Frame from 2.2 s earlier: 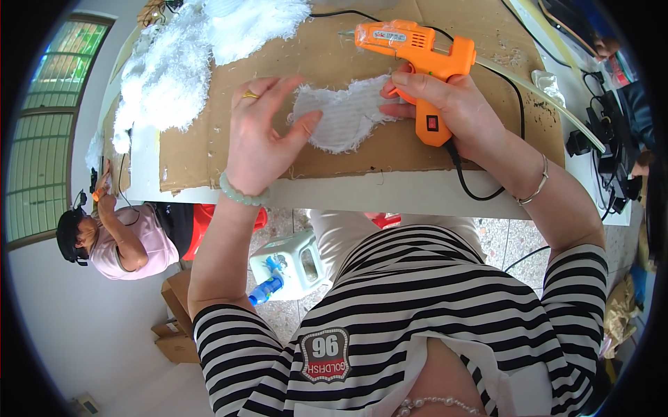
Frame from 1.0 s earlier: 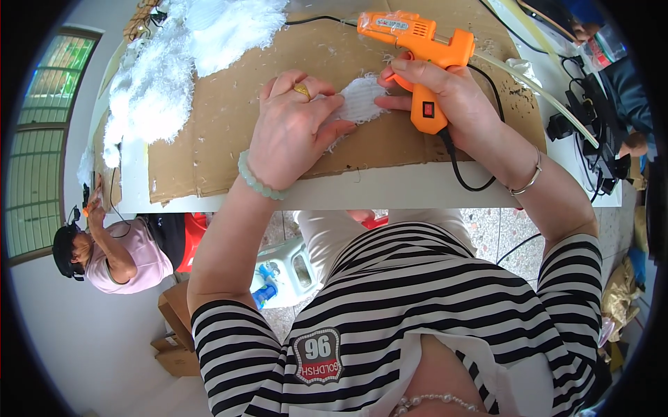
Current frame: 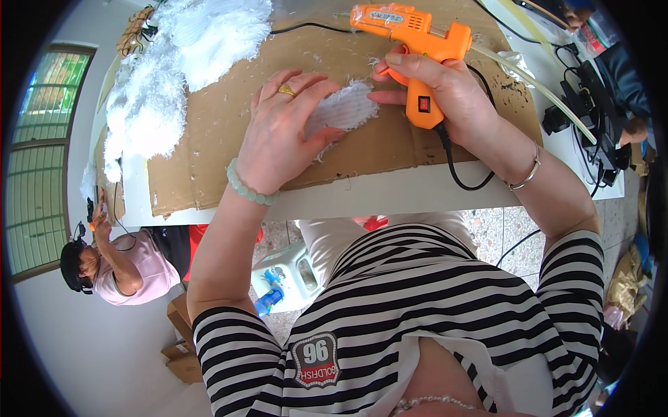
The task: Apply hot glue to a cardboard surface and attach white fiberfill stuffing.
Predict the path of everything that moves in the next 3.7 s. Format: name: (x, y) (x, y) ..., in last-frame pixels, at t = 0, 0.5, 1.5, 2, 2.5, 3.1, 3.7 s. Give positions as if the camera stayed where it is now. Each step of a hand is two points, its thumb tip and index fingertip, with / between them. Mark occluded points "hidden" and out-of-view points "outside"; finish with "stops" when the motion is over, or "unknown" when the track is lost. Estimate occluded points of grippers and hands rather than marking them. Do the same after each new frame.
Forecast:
orange hot glue gun: (417, 36) (463, 61) (431, 88) (435, 87) (437, 94) (431, 105) (410, 105)
left hand: (331, 131)/(334, 97) (325, 120)/(318, 92) (333, 121)/(338, 114) (338, 123)/(337, 117) (329, 122)/(336, 116) (319, 115)/(328, 108) (301, 116)/(326, 102)
right hand: (397, 54)/(387, 55) (446, 89)/(433, 86) (414, 116)/(421, 99) (419, 118)/(430, 106) (423, 125)/(440, 119) (417, 138)/(433, 126) (401, 139)/(412, 122)

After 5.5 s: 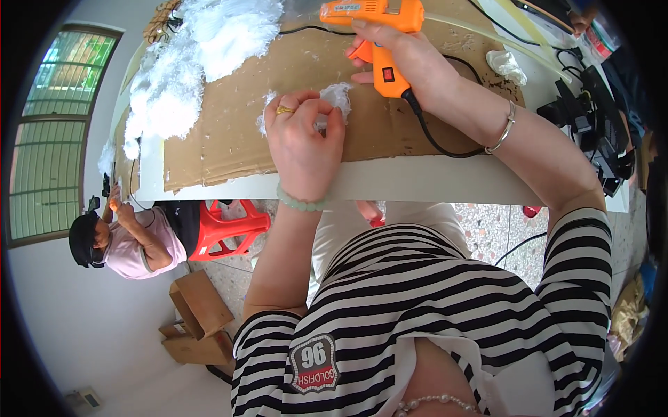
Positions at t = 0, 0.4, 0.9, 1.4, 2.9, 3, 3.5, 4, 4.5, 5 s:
orange hot glue gun: (380, 19) (356, 31) (366, 24) (355, 39) (349, 42) (349, 42) (351, 45) (355, 45) (360, 42) (353, 44)
white furry fabric piece: (324, 104) (319, 109) (320, 112) (310, 115) (297, 114) (297, 113) (314, 106) (317, 104) (315, 105) (298, 115)
left hand: (331, 113)/(327, 112) (333, 117)/(319, 91) (332, 114)/(318, 93) (327, 115)/(315, 97) (316, 151)/(310, 140) (318, 147)/(312, 136) (313, 120)/(309, 119) (331, 121)/(327, 111) (316, 109)/(311, 100) (277, 109)/(272, 108)
right hand: (359, 24)/(353, 39) (335, 43)/(328, 49) (350, 33)/(341, 43) (336, 52)/(330, 57) (331, 58)/(327, 63) stops

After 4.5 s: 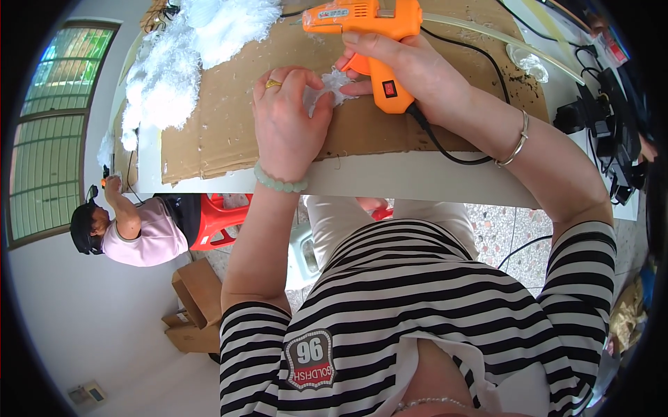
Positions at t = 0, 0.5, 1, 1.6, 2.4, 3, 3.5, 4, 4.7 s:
orange hot glue gun: (374, 24) (366, 26) (366, 27) (402, 1) outside outside outside (361, 64) (370, 67)
white furry fabric piece: (322, 92) (302, 103) (302, 98) (308, 96) (325, 90) (323, 90) (299, 101) (293, 102) (290, 102)
left hand: (322, 95)/(317, 86) (279, 96)/(274, 94) (336, 141)/(320, 111) (339, 127)/(317, 95) (345, 99)/(325, 72) (340, 102)/(327, 78) (283, 132)/(263, 117) (305, 136)/(303, 131) (304, 139)/(303, 132)
right hand: (350, 38)/(339, 41) (345, 38)/(336, 45) (349, 40)/(340, 46) outside (366, 8)/(357, 23) (369, 5)/(361, 20) outside/(357, 12) (357, 91)/(351, 77) (368, 98)/(365, 83)

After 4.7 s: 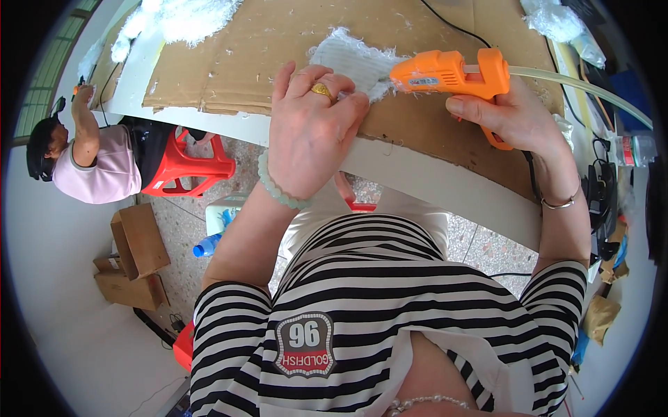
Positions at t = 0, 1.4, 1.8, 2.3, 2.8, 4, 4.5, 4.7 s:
orange hot glue gun: (463, 77) (448, 85) (436, 87) (444, 69) (480, 34) (472, 42) (495, 31) (511, 39)
white furry fabric piece: (357, 65) (359, 68) (356, 67) (356, 68) (371, 66) (369, 61) (386, 68) (398, 76)
left hand: (355, 108)/(360, 102) (303, 86)/(322, 71) (298, 80)/(319, 68) (299, 82)/(313, 65) (358, 111)/(361, 95) (314, 89)/(313, 70) (362, 103)/(366, 96) (373, 106)/(377, 95)
right hand: (452, 103)/(445, 87) (438, 116)/(437, 98) (427, 118)/(432, 102) (429, 97)/(433, 92) (476, 39)/(445, 65) (461, 46)/(436, 61) (485, 38)/(459, 55) (499, 30)/(475, 29)

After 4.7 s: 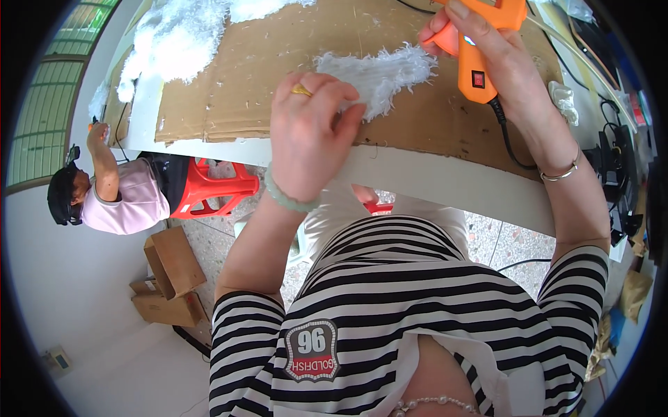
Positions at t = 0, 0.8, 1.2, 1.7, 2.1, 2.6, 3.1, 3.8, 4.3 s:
orange hot glue gun: (472, 10) (452, 20) (457, 20) (404, 48) (395, 48) (398, 53) (402, 67) (448, 10) (397, 53)
white furry fabric piece: (374, 78) (373, 75) (358, 80) (362, 82) (364, 81) (366, 82) (362, 84) (364, 77) (359, 81)
left hand: (355, 112)/(354, 102) (347, 97)/(345, 85) (282, 83)/(284, 78) (312, 70)/(314, 69) (317, 61)/(320, 62) (314, 61)/(321, 61) (315, 61)/(319, 61) (313, 68)/(317, 65) (311, 69)/(317, 65)
right hand: (454, 4)/(432, 11) (434, 21)/(410, 15) (450, 34)/(433, 50) (388, 79)/(392, 62) (382, 78)/(390, 63) (384, 83)/(398, 74) (392, 97)/(400, 85) (440, 15)/(426, 45) (383, 84)/(392, 74)

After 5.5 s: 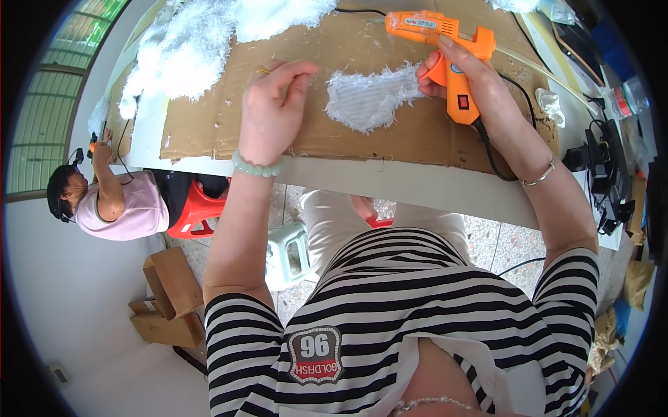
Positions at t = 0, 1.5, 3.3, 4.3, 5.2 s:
orange hot glue gun: (451, 40) (450, 54) (415, 94) (426, 91) (442, 28)
left hand: (313, 84)/(320, 76) (333, 117)/(344, 110) (327, 120)/(328, 118) unknown
right hand: (444, 40)/(430, 65) (435, 35)/(420, 57) (409, 124)/(412, 112) (424, 119)/(421, 106) (428, 41)/(413, 56)

